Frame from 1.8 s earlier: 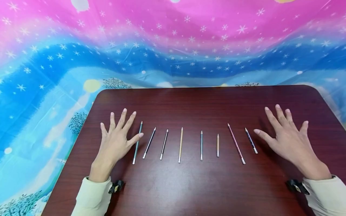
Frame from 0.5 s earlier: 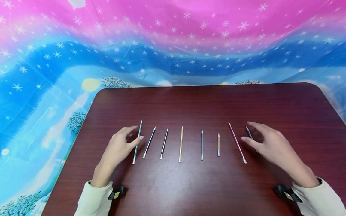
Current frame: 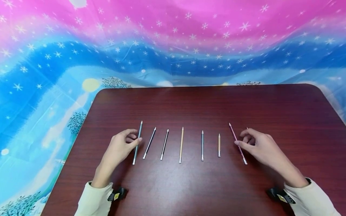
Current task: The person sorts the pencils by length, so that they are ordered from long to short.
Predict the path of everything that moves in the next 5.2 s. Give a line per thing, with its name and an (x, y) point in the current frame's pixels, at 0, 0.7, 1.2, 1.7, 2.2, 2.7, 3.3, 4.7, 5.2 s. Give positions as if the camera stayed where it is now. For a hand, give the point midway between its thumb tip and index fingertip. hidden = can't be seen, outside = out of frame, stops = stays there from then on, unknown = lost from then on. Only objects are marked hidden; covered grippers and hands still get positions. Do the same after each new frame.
long teal pencil: (138, 143) (138, 143) (139, 142) (140, 143) (140, 142) (140, 142) (139, 140) (137, 106) (138, 104)
pink-red pencil: (238, 143) (238, 143) (238, 143) (237, 143) (237, 143) (237, 142) (237, 142) (229, 134) (228, 134)
left hand: (141, 136) (142, 142) (142, 143) (142, 144) (143, 144) (142, 144) (141, 143) (139, 105) (140, 102)
right hand: (240, 140) (238, 144) (238, 145) (238, 145) (239, 144) (240, 144) (239, 144) (231, 136) (230, 135)

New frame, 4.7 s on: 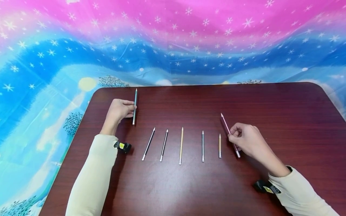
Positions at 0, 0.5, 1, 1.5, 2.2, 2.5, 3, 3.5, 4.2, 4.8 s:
pink-red pencil: (230, 135) (229, 135) (228, 134) (227, 134) (227, 134) (226, 134) (226, 133) (225, 132) (202, 117) (171, 106)
right hand: (232, 137) (231, 136) (230, 135) (229, 135) (229, 136) (228, 135) (228, 134) (226, 133) (204, 118) (171, 106)

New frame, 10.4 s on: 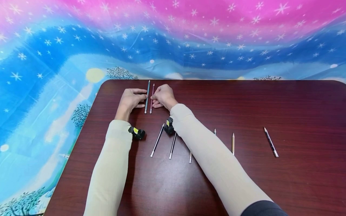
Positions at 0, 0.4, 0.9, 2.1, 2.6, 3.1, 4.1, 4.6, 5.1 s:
left hand: (149, 92) (149, 92) (149, 92) (146, 92) (146, 95) (153, 102) (160, 132) (162, 137) (163, 139)
right hand: (153, 97) (153, 97) (153, 97) (153, 97) (160, 98) (170, 101) (194, 133) (197, 144) (195, 143)

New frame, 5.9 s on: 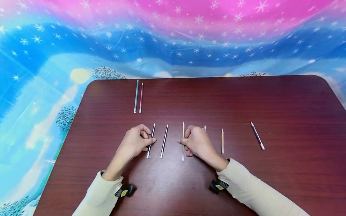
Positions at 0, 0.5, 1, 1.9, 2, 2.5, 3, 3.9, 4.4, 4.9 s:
long yellow pencil: (183, 141) (183, 141) (183, 141) (183, 138) (182, 137) (176, 128) (160, 111) (149, 99) (147, 99) (146, 99)
dark blue patterned pencil: (151, 140) (151, 140) (150, 140) (150, 137) (150, 136) stops
left hand: (154, 139) (152, 138) (151, 139) (152, 135) (151, 134) (151, 132) stops
right hand: (183, 141) (186, 142) (186, 141) (185, 137) (185, 137) (179, 127) (161, 110) (151, 96) stops

